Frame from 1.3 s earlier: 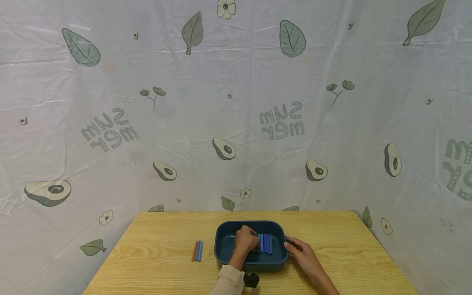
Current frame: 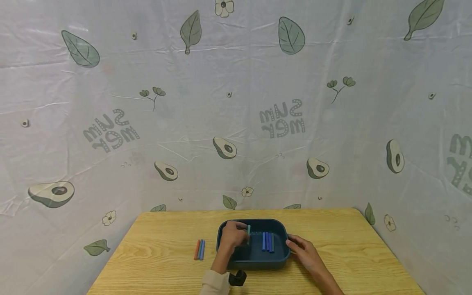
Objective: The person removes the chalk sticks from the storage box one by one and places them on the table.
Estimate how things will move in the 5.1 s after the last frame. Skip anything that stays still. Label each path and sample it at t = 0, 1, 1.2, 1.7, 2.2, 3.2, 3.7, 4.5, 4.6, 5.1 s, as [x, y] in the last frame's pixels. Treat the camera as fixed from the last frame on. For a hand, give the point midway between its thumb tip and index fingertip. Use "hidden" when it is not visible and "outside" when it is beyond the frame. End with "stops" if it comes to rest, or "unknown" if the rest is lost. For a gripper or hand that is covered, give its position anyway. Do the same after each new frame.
green chalk stick: [249, 234] [230, 231] [226, 230] [212, 231] [200, 238] [194, 248] stops
left hand: [253, 231] [233, 228] [229, 229] [216, 229] [203, 236] [198, 246] [197, 243] [213, 229] [216, 227] [234, 224]

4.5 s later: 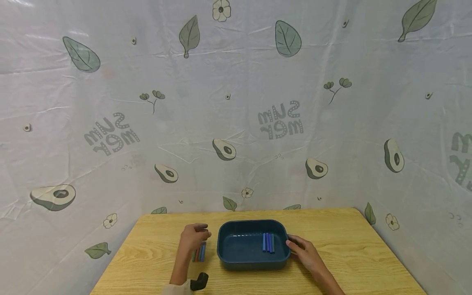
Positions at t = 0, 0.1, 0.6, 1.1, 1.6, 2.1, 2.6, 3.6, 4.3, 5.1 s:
light blue chalk stick: [264, 242] [264, 242] [264, 242] [264, 242] [264, 242] [264, 242] [264, 240] [265, 240] [256, 232] [232, 229]
left hand: [214, 230] [216, 228] [234, 225] [249, 226] [260, 228] [268, 233] [269, 235] [268, 236] [261, 229] [236, 224]

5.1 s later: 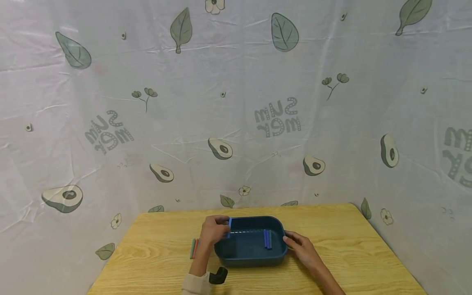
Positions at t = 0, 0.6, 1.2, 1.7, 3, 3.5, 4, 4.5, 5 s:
light blue chalk stick: [229, 228] [211, 228] [193, 239] [190, 247] stops
left hand: [234, 223] [215, 225] [197, 236] [193, 243] [196, 240] [204, 233] [215, 226] [228, 222] [241, 222]

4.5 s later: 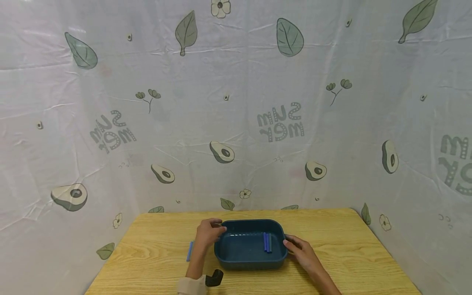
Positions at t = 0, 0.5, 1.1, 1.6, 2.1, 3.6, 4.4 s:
dark blue chalk stick: [265, 242] [265, 242] [265, 242] [265, 242] [265, 242] [265, 241] [254, 235]
left hand: [228, 225] [242, 225] [253, 229] [263, 233] [269, 235] [269, 238] [260, 233]

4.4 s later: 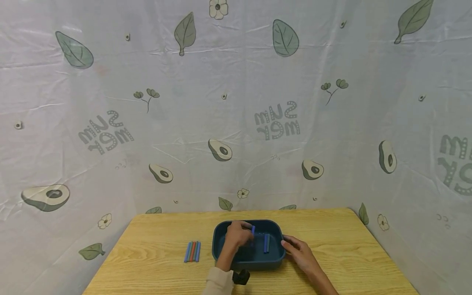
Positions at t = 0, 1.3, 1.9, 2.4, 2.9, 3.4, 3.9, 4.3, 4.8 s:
dark blue chalk stick: [252, 235] [216, 232] [198, 236] [186, 244] [185, 251] stops
left hand: [258, 232] [221, 229] [202, 232] [191, 241] [189, 248] [188, 250] [188, 249] [189, 242] [199, 233]

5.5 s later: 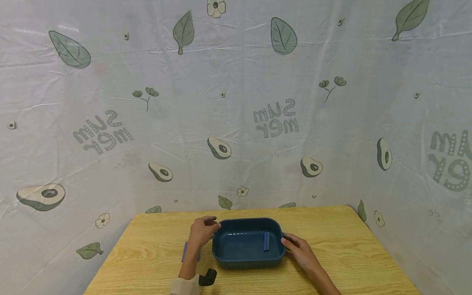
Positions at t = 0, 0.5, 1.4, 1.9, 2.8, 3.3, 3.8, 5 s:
blue chalk stick: [265, 241] [265, 241] [265, 241] [265, 241] [265, 240] [265, 239] [263, 239] [246, 235]
left hand: [223, 222] [239, 222] [258, 226] [265, 230] [270, 236] [269, 236] [267, 236] [250, 232]

